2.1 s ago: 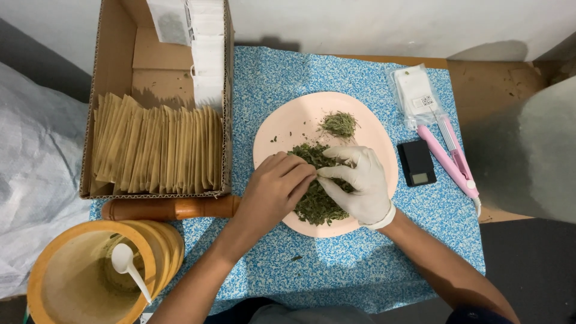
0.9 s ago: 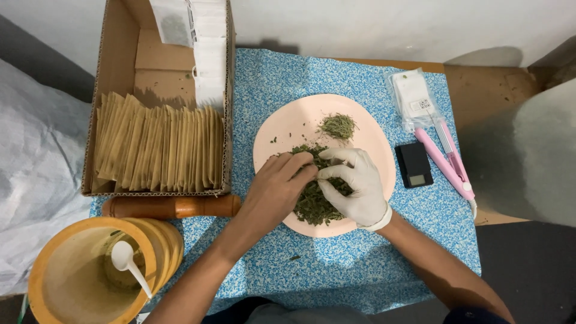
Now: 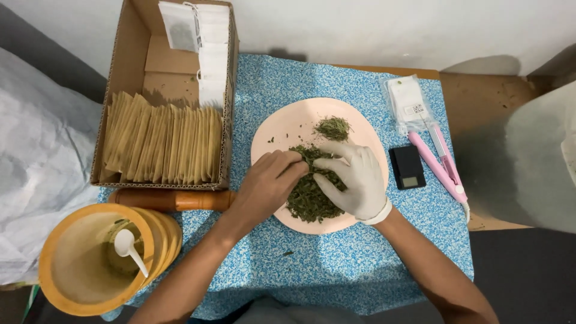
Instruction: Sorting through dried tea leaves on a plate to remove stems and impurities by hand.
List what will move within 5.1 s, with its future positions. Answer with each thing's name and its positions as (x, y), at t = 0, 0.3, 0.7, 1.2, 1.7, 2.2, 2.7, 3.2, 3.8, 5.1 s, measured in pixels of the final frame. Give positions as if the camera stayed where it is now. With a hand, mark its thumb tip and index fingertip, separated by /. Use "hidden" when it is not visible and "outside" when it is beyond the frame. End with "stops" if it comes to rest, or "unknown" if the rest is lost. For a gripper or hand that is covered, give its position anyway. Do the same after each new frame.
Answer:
left hand: (305, 171)/(308, 170) (307, 171)/(309, 170) (304, 168)/(304, 168) (310, 172)/(310, 171) (305, 169)/(307, 168) (303, 171)/(308, 168) (307, 168)/(309, 160) (302, 168)/(305, 155) (298, 171)/(304, 157) (291, 179)/(292, 179)
right hand: (315, 172)/(314, 167) (317, 171)/(314, 171) (314, 171)/(313, 163) (312, 173)/(309, 168) (316, 172)/(312, 169) (353, 133)/(352, 131) (350, 135)/(351, 133) (317, 167)/(316, 161) (318, 165)/(316, 162) (337, 149)/(330, 142)

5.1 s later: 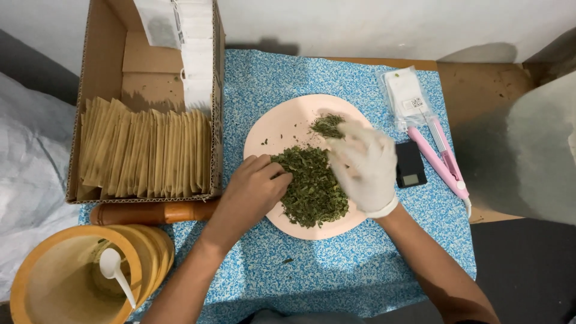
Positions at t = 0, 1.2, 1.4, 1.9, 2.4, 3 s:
left hand: (286, 184)/(287, 184) (294, 187)/(301, 168) (295, 186)/(301, 168) (295, 186)/(302, 168) (291, 184)/(301, 170) (287, 179)/(294, 178)
right hand: (334, 150)/(326, 144) (304, 180)/(300, 180) (305, 180)/(303, 178) (307, 181)/(304, 181) (308, 180)/(308, 179) (345, 133)/(347, 134)

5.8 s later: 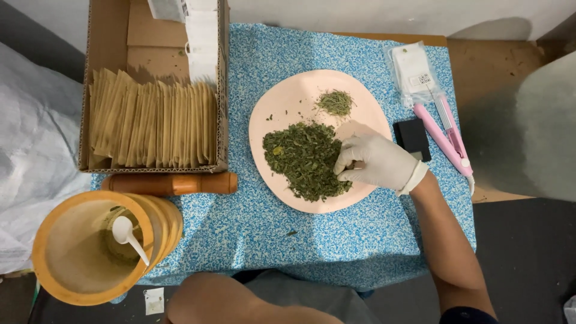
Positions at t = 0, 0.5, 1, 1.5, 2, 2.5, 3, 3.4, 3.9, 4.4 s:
pile of dried green tea leaves: (308, 160) (314, 162) (309, 151) (311, 149) (312, 151) (315, 158) stops
right hand: (338, 175)/(333, 170) (328, 169)/(334, 164) (320, 173)/(325, 167) (323, 170)/(324, 164) (321, 165)/(322, 156) (351, 116)/(351, 112) (350, 111)/(353, 109) (351, 114)/(353, 115) (320, 143)/(318, 134) (315, 150)/(313, 140)

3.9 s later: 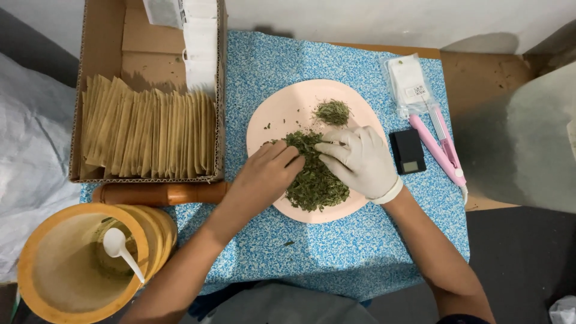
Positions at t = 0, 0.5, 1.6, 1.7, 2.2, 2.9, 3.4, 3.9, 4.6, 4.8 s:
left hand: (291, 167)/(298, 166) (293, 167)/(295, 167) (296, 160)/(291, 168) (296, 160)/(291, 168) (295, 158)/(290, 169) (299, 164)/(301, 149) (293, 161)/(296, 147) (287, 161)/(294, 155) (298, 168)/(305, 163) (299, 169)/(306, 165)
right hand: (319, 155)/(318, 146) (315, 162)/(313, 152) (313, 163)/(313, 156) (313, 162)/(313, 156) (326, 146)/(326, 143) (348, 119)/(352, 122) (349, 121)/(355, 122) (364, 117)/(363, 110) (334, 176)/(336, 164) (333, 172)/(334, 165)

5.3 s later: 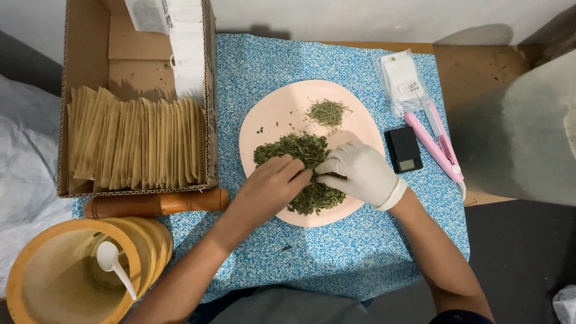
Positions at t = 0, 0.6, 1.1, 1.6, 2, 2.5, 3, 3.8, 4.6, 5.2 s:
right hand: (319, 176)/(322, 171) (316, 177)/(320, 174) (316, 177)/(319, 174) (316, 175)/(321, 171) (311, 173)/(311, 161) (311, 172)/(310, 169) (312, 169)/(312, 165) (312, 169)/(310, 166) (310, 169)/(310, 168) (316, 167)/(311, 162)

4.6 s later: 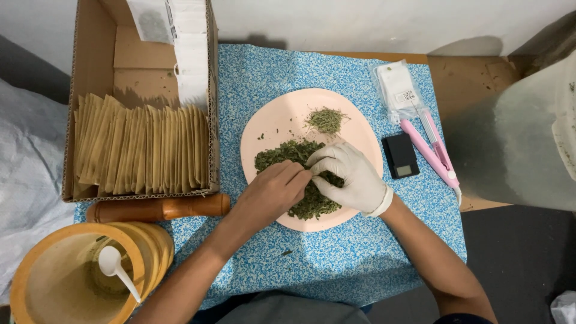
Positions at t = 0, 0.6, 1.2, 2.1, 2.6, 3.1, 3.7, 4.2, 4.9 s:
left hand: (305, 181)/(305, 184) (302, 179)/(303, 182) (307, 177)/(306, 178) (299, 171)/(302, 163) (293, 170)/(297, 167) (296, 174)/(301, 171) (302, 179)/(306, 176) (307, 182)/(307, 180) (303, 177)/(300, 179)
right hand: (311, 175)/(310, 174) (316, 173)/(312, 168) (309, 178)/(309, 173) (338, 121)/(337, 119) (340, 129)/(340, 128) (333, 173)/(331, 166) (324, 173)/(326, 169) (317, 179)/(319, 175) (319, 178)/(319, 174)

